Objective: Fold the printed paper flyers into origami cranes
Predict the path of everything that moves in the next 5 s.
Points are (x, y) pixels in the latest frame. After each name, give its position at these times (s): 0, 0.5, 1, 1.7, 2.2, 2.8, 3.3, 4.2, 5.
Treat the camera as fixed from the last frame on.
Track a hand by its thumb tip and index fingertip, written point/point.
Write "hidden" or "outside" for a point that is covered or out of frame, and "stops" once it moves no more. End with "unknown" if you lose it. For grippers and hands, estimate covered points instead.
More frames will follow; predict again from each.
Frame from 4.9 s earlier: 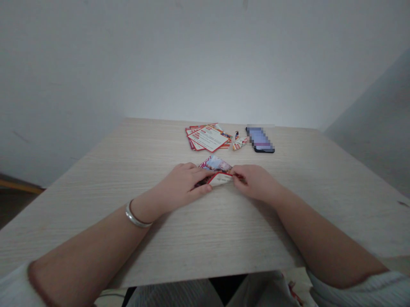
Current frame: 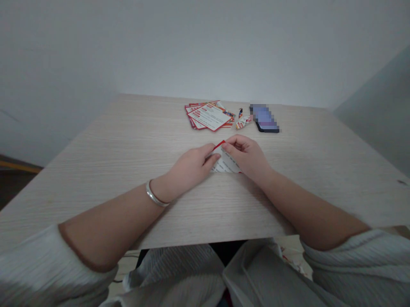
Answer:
red-bordered printed paper flyer: (225, 160) (226, 160) (224, 159) (219, 155) (219, 156) (222, 156) (225, 154) (222, 154) (226, 155)
left hand: (219, 156)/(216, 160) (221, 159)/(214, 163) (218, 158)/(214, 161) (213, 154)/(209, 156) (209, 152)/(216, 141) (216, 155)/(217, 155) (219, 169)/(222, 152) (218, 169)/(221, 150) (218, 172)/(223, 154)
right hand: (220, 146)/(222, 150) (222, 142)/(227, 147) (222, 145)/(224, 145) (224, 152)/(225, 146) (224, 153)/(223, 145) (225, 151)/(222, 147) (229, 147)/(225, 145) (223, 160)/(228, 159) (248, 164)/(252, 162)

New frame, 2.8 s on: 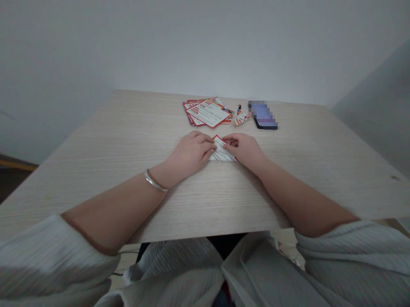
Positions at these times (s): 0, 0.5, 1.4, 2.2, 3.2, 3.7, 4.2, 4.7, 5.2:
red-bordered printed paper flyer: (220, 151) (223, 149) (220, 149) (224, 150) (218, 144) (219, 142) (221, 144) (222, 143) (219, 141)
left hand: (214, 150)/(215, 150) (217, 164)/(220, 148) (216, 164)/(219, 145) (216, 167)/(221, 149) (217, 163)/(220, 145) (217, 161)/(220, 155) unknown
right hand: (223, 146)/(220, 142) (227, 143)/(223, 140) (221, 156)/(226, 154) (245, 159)/(250, 157) (229, 149)/(226, 151) (230, 148)/(229, 148) (235, 148)/(233, 148) (237, 148)/(235, 149) (226, 153)/(222, 152)

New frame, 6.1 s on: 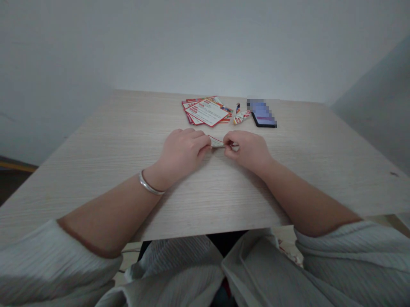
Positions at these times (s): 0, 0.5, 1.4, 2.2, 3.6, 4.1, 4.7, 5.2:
red-bordered printed paper flyer: (217, 142) (213, 140) (214, 142) (220, 143) (220, 143) (220, 146) (220, 151) (221, 146)
left hand: (207, 145)/(204, 150) (198, 141)/(196, 146) (207, 146)/(207, 149) (194, 144)/(194, 147) (199, 151)/(209, 126) (204, 155)/(215, 134) (200, 154)/(210, 130) (201, 153)/(213, 136)
right hand: (228, 146)/(224, 147) (241, 143)/(237, 142) (220, 147)/(217, 150) (238, 147)/(235, 149) (236, 151)/(224, 129) (234, 153)/(223, 135) (238, 149)/(227, 138) (237, 147)/(232, 149)

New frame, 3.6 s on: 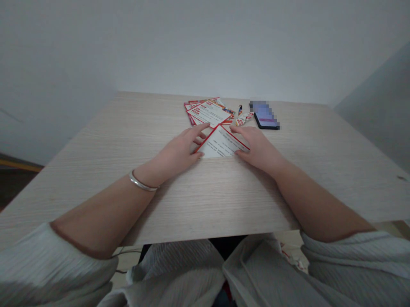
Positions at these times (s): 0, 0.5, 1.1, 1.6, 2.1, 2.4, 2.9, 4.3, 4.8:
red-bordered printed paper flyer: (221, 143) (221, 146) (221, 151) (222, 147) (224, 139) (222, 139) (225, 142) (226, 145) (227, 149)
left hand: (200, 151)/(210, 126) (204, 155)/(216, 134) (201, 155)/(211, 130) (201, 153)/(214, 136) (206, 157)/(214, 152) (207, 160)/(214, 154) (210, 166)/(217, 156) (220, 179)/(226, 156) (215, 176)/(223, 159)
right hand: (237, 151)/(225, 129) (235, 153)/(224, 135) (239, 149)/(228, 139) (239, 147)/(233, 149) (238, 156)/(228, 150) (232, 161)/(226, 160) (239, 146)/(243, 153) (234, 146)/(234, 145) (234, 153)/(236, 157)

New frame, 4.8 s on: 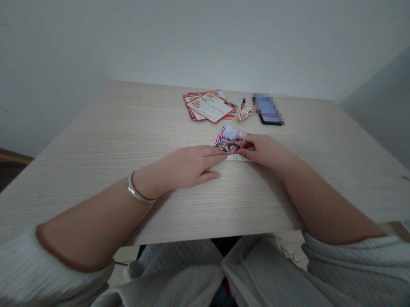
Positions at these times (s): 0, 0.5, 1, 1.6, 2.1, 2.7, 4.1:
left hand: (219, 175)/(227, 157) (221, 175)/(227, 156) (219, 175)/(224, 154) (216, 171)/(220, 158) (214, 163)/(219, 157) (213, 169)/(221, 158) (217, 164)/(216, 160)
right hand: (238, 150)/(240, 154) (239, 149)/(239, 152) (238, 146)/(241, 147) (230, 151)/(235, 153) (230, 151)/(232, 152) (231, 157)/(229, 160) (231, 151)/(232, 152)

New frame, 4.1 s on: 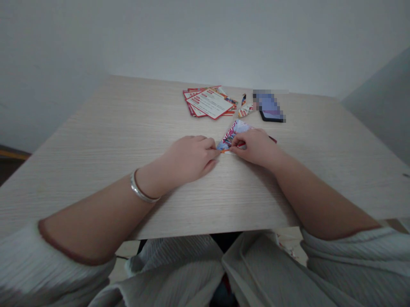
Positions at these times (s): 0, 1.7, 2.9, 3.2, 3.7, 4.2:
left hand: (217, 160)/(216, 157) (213, 156)/(210, 158) (217, 163)/(220, 156) (216, 162)/(224, 152) (219, 163)/(221, 155) (216, 159)/(213, 158)

